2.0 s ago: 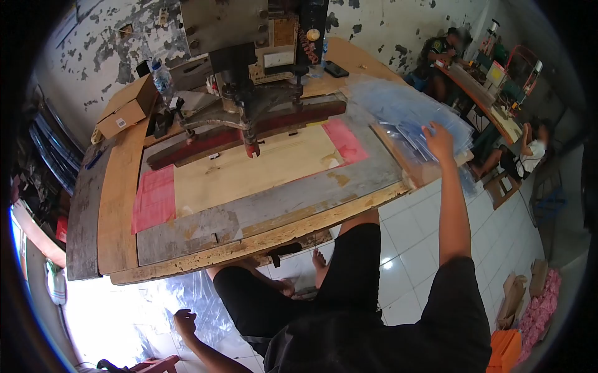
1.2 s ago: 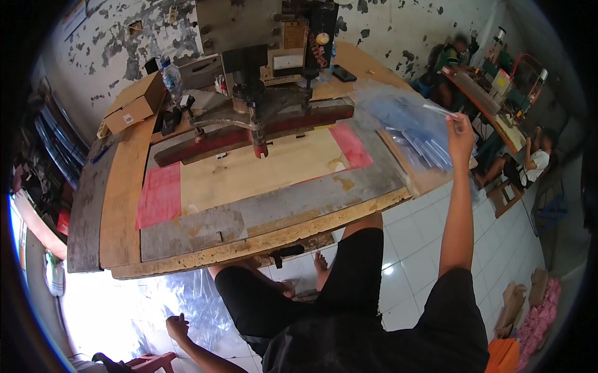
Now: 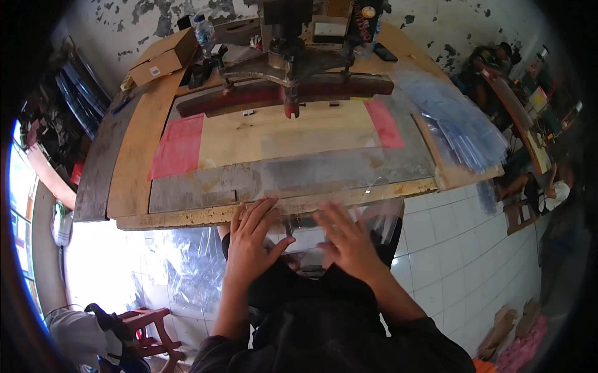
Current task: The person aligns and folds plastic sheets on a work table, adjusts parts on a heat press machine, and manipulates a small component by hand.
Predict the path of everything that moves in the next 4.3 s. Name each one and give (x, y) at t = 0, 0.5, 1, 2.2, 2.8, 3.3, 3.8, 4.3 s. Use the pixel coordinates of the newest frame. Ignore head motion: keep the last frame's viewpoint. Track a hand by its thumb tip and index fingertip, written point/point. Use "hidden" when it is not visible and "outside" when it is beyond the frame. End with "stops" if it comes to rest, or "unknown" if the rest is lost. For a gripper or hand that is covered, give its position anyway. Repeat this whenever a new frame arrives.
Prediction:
clear plastic sheet: (322, 191) (303, 204) (302, 212) (303, 222) (297, 228) (306, 268) (297, 251) (283, 244)
left hand: (293, 242)/(279, 209) (276, 227)/(242, 192) (264, 245)/(213, 206) (266, 252)/(256, 249) (228, 238)/(225, 235) (212, 268)/(229, 275) (198, 222)/(211, 245) (216, 220)/(238, 223)
right hand: (319, 253)/(313, 222) (343, 236)/(356, 196) (330, 241)/(338, 195) (361, 224)/(361, 221) (406, 218)/(406, 213) (408, 238)/(412, 239) (419, 207)/(418, 208) (327, 243)/(331, 222)

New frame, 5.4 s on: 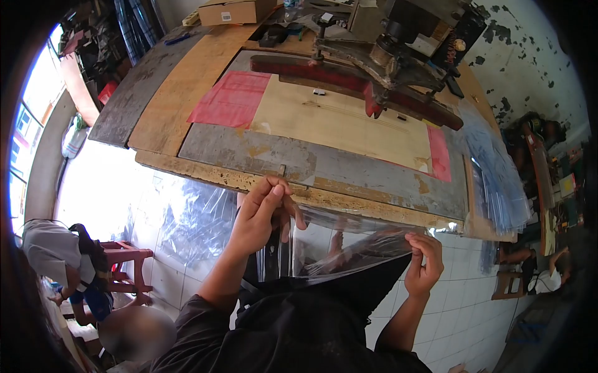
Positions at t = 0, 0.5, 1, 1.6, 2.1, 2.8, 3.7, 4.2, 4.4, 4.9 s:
clear plastic sheet: (332, 248) (332, 248) (338, 254) (342, 268) (357, 269) (338, 274) (336, 274) (338, 274) (344, 268) (350, 257)
left hand: (276, 184)/(287, 191) (281, 186)/(288, 191) (297, 207)/(295, 206) (300, 250)/(304, 265) (320, 229)/(337, 229) (341, 252)/(349, 243) (344, 252)/(352, 239) (344, 256)/(339, 237) (340, 251)/(334, 216) (296, 234)/(288, 225)
right hand: (414, 243)/(412, 242) (413, 243)/(412, 241) (423, 246)/(421, 244) (432, 254)/(432, 252) (439, 244)/(435, 238) (352, 257)/(358, 233) (358, 250)/(361, 230) (356, 251)/(358, 233) (369, 247)/(371, 232) (416, 231)/(418, 227)

